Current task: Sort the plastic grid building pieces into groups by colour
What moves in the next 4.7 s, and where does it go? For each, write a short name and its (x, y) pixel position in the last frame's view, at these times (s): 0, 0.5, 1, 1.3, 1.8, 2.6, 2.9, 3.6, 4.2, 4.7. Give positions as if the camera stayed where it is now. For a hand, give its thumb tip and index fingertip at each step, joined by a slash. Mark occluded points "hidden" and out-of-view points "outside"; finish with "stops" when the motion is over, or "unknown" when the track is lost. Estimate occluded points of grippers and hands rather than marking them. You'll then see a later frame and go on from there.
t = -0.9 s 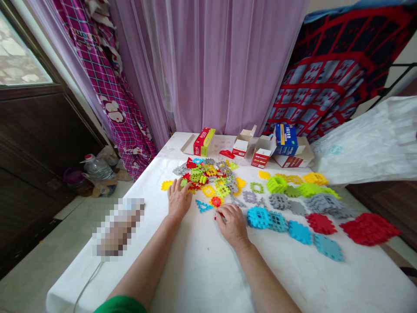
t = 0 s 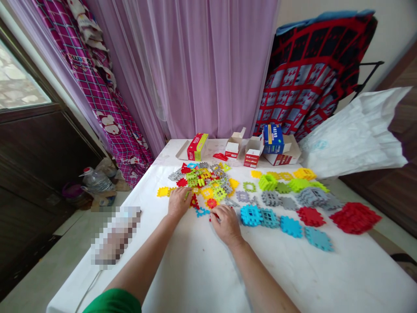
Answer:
lime green window grid piece: (192, 178) (192, 177) (206, 200) (210, 205) (213, 206) (210, 211) (211, 212) (263, 177) hidden hidden
left hand: (192, 192)/(193, 190) (194, 184)/(194, 184) (203, 195)/(200, 200) (205, 203)/(201, 202) (207, 203)/(206, 209) (207, 211)/(205, 214) (208, 215)/(206, 216) (208, 208)/(209, 210) (207, 206)/(209, 209) (199, 198)/(202, 200)
right hand: (214, 213)/(210, 215) (213, 212)/(211, 214) (215, 211)/(212, 207) (215, 210)/(213, 206) (221, 207)/(217, 203) (206, 218)/(209, 201) (210, 220)/(210, 203) (253, 191)/(249, 179) stops

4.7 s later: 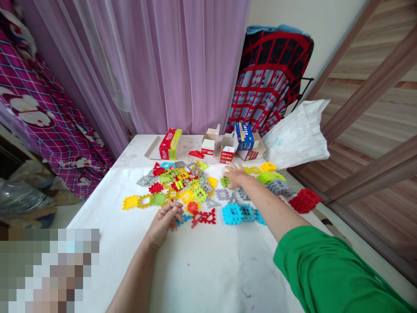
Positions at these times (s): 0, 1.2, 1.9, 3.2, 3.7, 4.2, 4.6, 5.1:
bright lime lattice piece: (200, 194) (187, 199) (186, 206) hidden hidden hidden hidden hidden
left hand: (179, 207)/(182, 207) (181, 205)/(180, 204) (181, 206)/(178, 204) (180, 205)/(178, 202) (183, 205)/(178, 204) (180, 205)/(177, 205) (165, 200)/(167, 201) (163, 197)/(165, 196)
right hand: (230, 188)/(223, 178) (194, 197)/(191, 195) (196, 211)/(187, 194) unknown

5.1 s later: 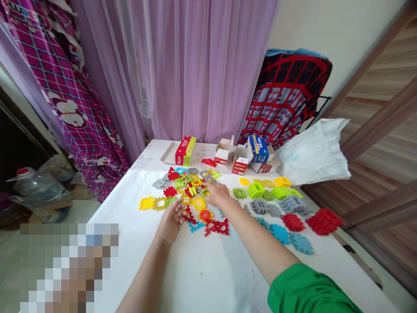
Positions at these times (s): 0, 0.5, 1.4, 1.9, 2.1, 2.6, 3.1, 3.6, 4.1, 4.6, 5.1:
lime green open grid piece: hidden hidden (196, 209) (198, 208) (197, 207) (197, 207) (238, 191) (239, 192) (238, 192) (237, 191) hidden
left hand: (179, 200)/(181, 200) (182, 201)/(183, 200) (192, 206)/(191, 211) (193, 207)/(191, 211) (195, 209)/(192, 211) (197, 209)/(195, 214) (194, 207)/(196, 208) (195, 208)/(195, 208) (195, 207)/(195, 208) (195, 207)/(194, 207) (179, 200)/(182, 200)

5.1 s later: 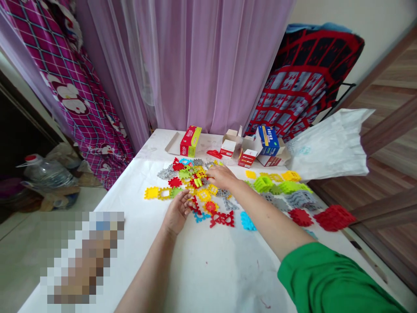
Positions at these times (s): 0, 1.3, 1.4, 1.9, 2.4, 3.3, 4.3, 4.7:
lime green open grid piece: (203, 175) (201, 202) (201, 202) (203, 210) (206, 205) (244, 179) (246, 184) hidden
left hand: (185, 191)/(188, 191) (198, 197)/(196, 200) (199, 198)/(197, 200) (201, 199)/(200, 199) (202, 199)/(199, 198) (203, 199)/(202, 199) (195, 195)/(196, 194) (158, 185)/(165, 185)
right hand: (210, 179)/(206, 177) (206, 206)/(199, 200) (208, 205)/(199, 199) (211, 211)/(199, 199) (211, 210)/(210, 200) (243, 188)/(239, 176) (250, 190)/(242, 180) (244, 189)/(234, 183)

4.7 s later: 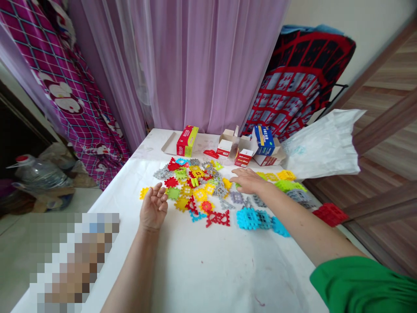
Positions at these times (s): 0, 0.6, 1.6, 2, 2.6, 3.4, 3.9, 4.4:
lime green open grid piece: hidden (196, 173) (186, 178) (188, 192) (219, 184) (243, 182) stops
left hand: (154, 186)/(160, 185) (156, 186)/(161, 185) (182, 191)/(183, 192) (186, 193)/(185, 198) (186, 193)/(187, 193) (188, 193)/(187, 193) (182, 191)/(184, 191) (161, 188)/(165, 192)
right hand: (240, 188)/(230, 183) (203, 176)/(200, 176) (190, 178)/(186, 179) (194, 200)/(189, 185) (225, 193)/(222, 179) (249, 188)/(241, 177) (247, 187)/(238, 173) (190, 182)/(184, 175)

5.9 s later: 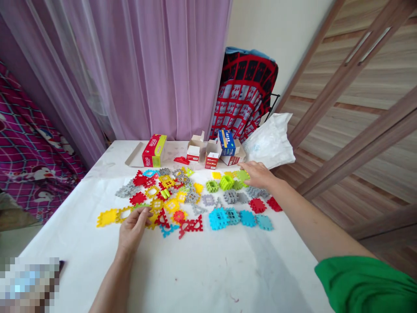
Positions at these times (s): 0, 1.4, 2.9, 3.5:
solid green toothed square: (140, 209) (140, 209) (186, 207) (253, 176)
left hand: (149, 208)/(149, 210) (121, 218)/(119, 212) (189, 210)/(187, 215) (147, 229)/(147, 219)
right hand: (244, 181)/(235, 166) (225, 182)/(219, 175) (193, 216)/(189, 201) (254, 183)/(253, 172)

